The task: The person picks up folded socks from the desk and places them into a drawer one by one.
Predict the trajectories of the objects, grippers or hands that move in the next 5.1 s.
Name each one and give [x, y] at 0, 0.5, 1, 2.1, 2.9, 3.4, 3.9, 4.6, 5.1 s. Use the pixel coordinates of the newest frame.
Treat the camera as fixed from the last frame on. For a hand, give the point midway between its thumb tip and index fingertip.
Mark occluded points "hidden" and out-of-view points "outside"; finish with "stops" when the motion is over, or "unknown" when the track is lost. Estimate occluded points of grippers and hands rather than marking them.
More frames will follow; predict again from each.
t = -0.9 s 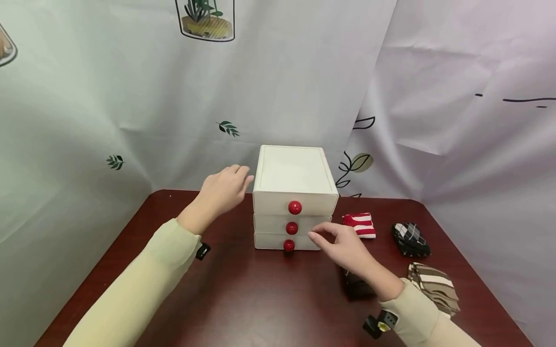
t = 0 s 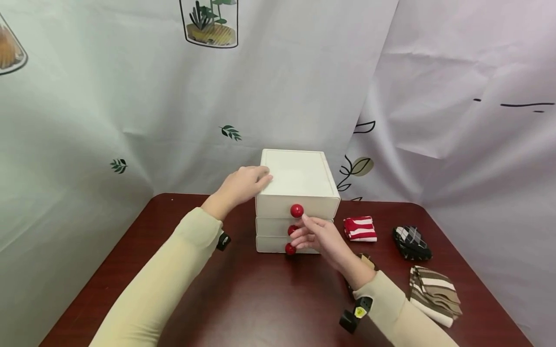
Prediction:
white drawer with red knob: [297, 207] [297, 207] [298, 213] [302, 238] [301, 241] stops
right hand: [294, 223] [291, 213] [293, 218] [298, 250] [298, 255] [300, 262] [317, 282] [366, 277] [366, 264]

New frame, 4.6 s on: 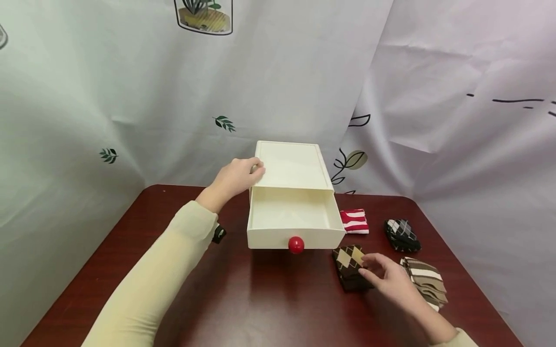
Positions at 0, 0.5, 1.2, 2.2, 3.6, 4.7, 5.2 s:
brown argyle socks: [353, 267] [353, 267] [354, 267] [367, 232] [278, 204] [271, 214] [274, 215]
right hand: [358, 269] [358, 256] [356, 262] [373, 218] [280, 190] [273, 210] [284, 205]

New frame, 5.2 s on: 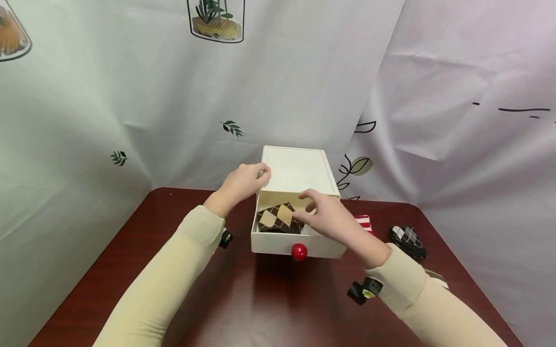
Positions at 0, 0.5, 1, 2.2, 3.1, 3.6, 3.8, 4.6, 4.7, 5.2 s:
brown and white striped socks: [437, 279] [437, 279] [437, 279] [426, 289] [429, 286] [426, 249] [413, 229] [349, 191] [340, 192] [320, 208]
right hand: [292, 209] [337, 224] [398, 236] [426, 274] [429, 274] [431, 237] [418, 215] [348, 174] [338, 176] [313, 195]

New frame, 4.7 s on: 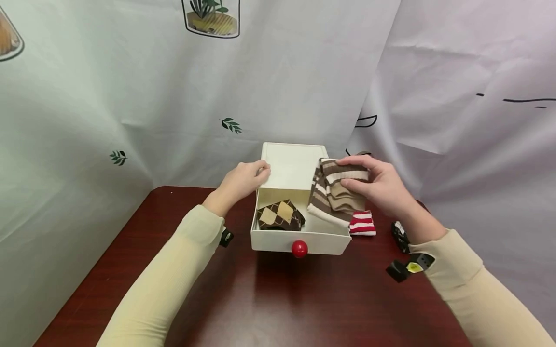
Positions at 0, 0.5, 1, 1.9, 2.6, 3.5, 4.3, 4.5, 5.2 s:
white drawer with red knob: [300, 240] [300, 240] [300, 240] [300, 240] [300, 240] [300, 235] [300, 209] [300, 205] [298, 200]
brown and white striped socks: [337, 192] [318, 208] [319, 214] [315, 217] [321, 215] [321, 215] [321, 215] [321, 215] hidden
right hand: [337, 174] [312, 193] [310, 208] [308, 211] [279, 285] [293, 246] [293, 215] [292, 210] [291, 206]

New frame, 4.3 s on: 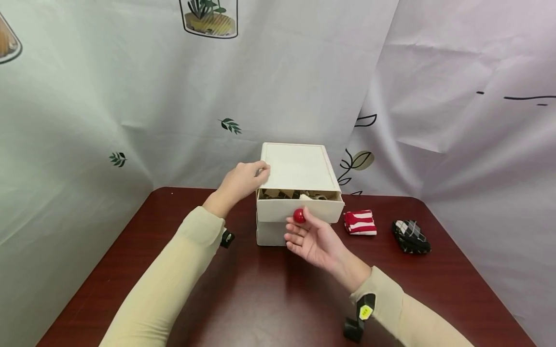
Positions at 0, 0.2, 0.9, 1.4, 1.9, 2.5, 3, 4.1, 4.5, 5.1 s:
white drawer with red knob: [278, 229] [278, 229] [278, 229] [278, 229] [290, 220] [291, 234] [294, 245] stops
right hand: [292, 215] [292, 210] [291, 206] [283, 231] [284, 226] [285, 244] [286, 257] [342, 266] [366, 226] [356, 231]

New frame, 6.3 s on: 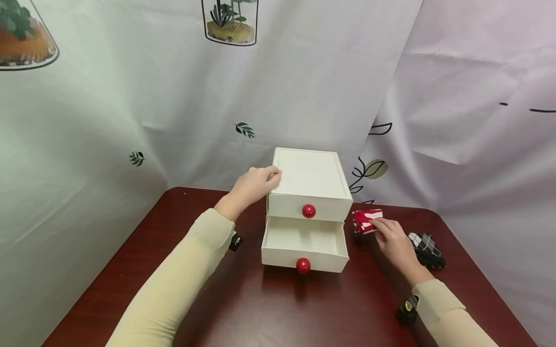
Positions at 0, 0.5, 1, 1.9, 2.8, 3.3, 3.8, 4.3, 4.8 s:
white drawer with red knob: [304, 254] [304, 254] [304, 254] [304, 254] [304, 254] [305, 254] [305, 236] [304, 228] [304, 228]
red and white striped socks: [367, 221] [367, 206] [296, 222] [288, 235] [297, 234] [297, 234] [297, 234] hidden hidden
right hand: [373, 229] [375, 216] [303, 232] [293, 242] [297, 266] [294, 277] [296, 250] [295, 240] [294, 257]

